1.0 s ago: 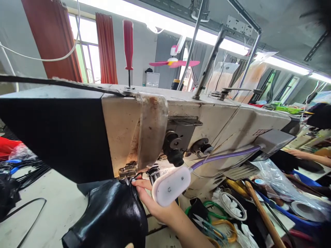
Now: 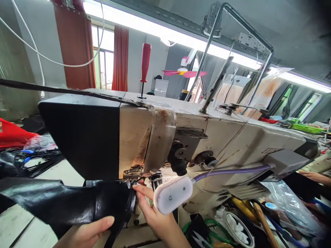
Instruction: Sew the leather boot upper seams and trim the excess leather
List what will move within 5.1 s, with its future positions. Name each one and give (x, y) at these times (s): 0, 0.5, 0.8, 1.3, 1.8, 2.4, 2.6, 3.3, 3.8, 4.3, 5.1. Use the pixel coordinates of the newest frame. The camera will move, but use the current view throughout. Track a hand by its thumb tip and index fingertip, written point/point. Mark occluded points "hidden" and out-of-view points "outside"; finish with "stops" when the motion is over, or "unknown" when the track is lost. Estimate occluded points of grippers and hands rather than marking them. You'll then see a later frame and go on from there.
dark leather boot upper: (78, 205) (82, 202) (71, 210) (72, 210) (71, 210) (53, 237) outside outside outside outside outside
scissors with yellow and green handles: hidden hidden hidden hidden hidden hidden hidden hidden hidden (224, 236) outside
right hand: (138, 197)/(133, 187) (137, 196)/(133, 187) (139, 197)/(133, 188) (140, 195)/(132, 187) (140, 195)/(132, 191) (152, 210)/(146, 198) outside/(125, 235) outside outside (223, 240)/(217, 236) outside

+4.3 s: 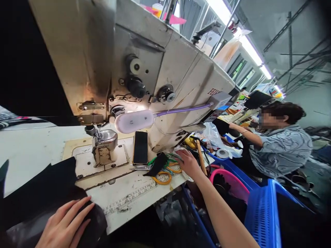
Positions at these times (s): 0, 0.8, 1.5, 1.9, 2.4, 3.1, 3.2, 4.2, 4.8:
dark leather boot upper: (47, 203) (4, 242) outside outside outside outside outside outside outside
scissors with yellow and green handles: (177, 158) (159, 182) outside outside outside outside outside outside (88, 238)
left hand: (85, 221)/(92, 204) (91, 221)/(107, 212) (97, 218)/(104, 218) (98, 217)/(103, 219) (108, 214)/(98, 223) outside outside (83, 241)/outside outside
right hand: (176, 161)/(173, 160) (157, 193)/(159, 185) outside outside outside outside outside outside outside

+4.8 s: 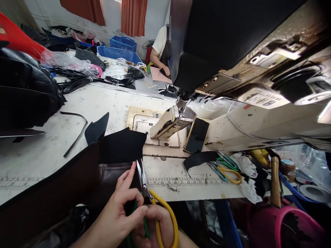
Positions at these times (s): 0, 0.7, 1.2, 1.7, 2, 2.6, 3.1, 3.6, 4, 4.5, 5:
dark leather boot upper: (93, 179) (96, 178) (111, 189) (121, 193) (125, 191) (122, 189) (122, 189) (122, 186) (123, 186) (123, 183) (123, 181)
scissors with yellow and green handles: (147, 196) (179, 174) (152, 161) (166, 176) (196, 187) (190, 186) (189, 187) (179, 185) (173, 183) (163, 179) (164, 179)
left hand: (140, 201)/(137, 212) (131, 242)/(131, 236) (105, 180)/(108, 170) (142, 184)/(150, 180) (153, 184)/(159, 180) (157, 178)/(159, 182) (160, 178)/(160, 181) (162, 178)/(160, 180) (163, 176)/(160, 177) (162, 170)/(160, 171) (162, 164)/(157, 164)
right hand: (146, 212)/(140, 225) (162, 184)/(166, 181) (147, 174)/(153, 169) (168, 188)/(171, 183) (212, 194)/(207, 186) (210, 193)/(207, 188) (206, 194)/(203, 192) (190, 189)/(188, 185) (184, 188)/(180, 183) (174, 183)/(170, 177) (177, 184)/(174, 180)

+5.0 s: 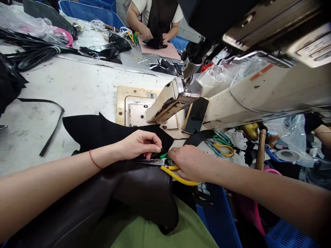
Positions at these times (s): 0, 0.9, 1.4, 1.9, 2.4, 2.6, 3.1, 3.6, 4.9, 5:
dark leather boot upper: (122, 174) (114, 172) (113, 173) (119, 177) (112, 178) (110, 180) (107, 180) (107, 179) (102, 180) (102, 182)
scissors with yellow and green handles: (164, 163) (164, 160) (158, 160) (163, 154) (159, 156) (154, 157) (149, 157) (136, 155) (126, 152) (129, 151)
left hand: (164, 150)/(158, 151) (157, 139)/(154, 140) (157, 134)/(153, 136) (127, 165)/(128, 159) (124, 155)/(121, 157) (126, 155)/(122, 157) (128, 154)/(124, 156) (125, 144)/(121, 146) (81, 156)/(89, 149) (83, 156)/(93, 150)
right hand: (178, 166)/(175, 162) (176, 165)/(172, 163) (173, 163)/(167, 160) (176, 154)/(170, 152) (171, 159)/(169, 156) (168, 160)/(165, 156) (161, 160)/(159, 155) (148, 158)/(146, 152) (141, 159)/(139, 154) (143, 158)/(140, 153)

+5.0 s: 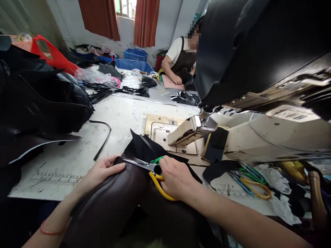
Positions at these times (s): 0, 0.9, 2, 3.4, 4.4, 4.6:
dark leather boot upper: (136, 187) (144, 188) (149, 189) (151, 186) (132, 183) (123, 159)
scissors with yellow and green handles: (153, 168) (157, 163) (161, 169) (214, 173) (151, 134) (116, 114)
left hand: (128, 163)/(130, 161) (134, 165)/(137, 161) (133, 165)/(133, 162) (126, 166)/(129, 162) (102, 171)/(99, 166) (107, 176)/(96, 165)
right hand: (164, 177)/(162, 171) (167, 170)/(169, 170) (171, 172)/(173, 170) (212, 177)/(222, 180) (165, 147)/(162, 137) (132, 117)/(130, 111)

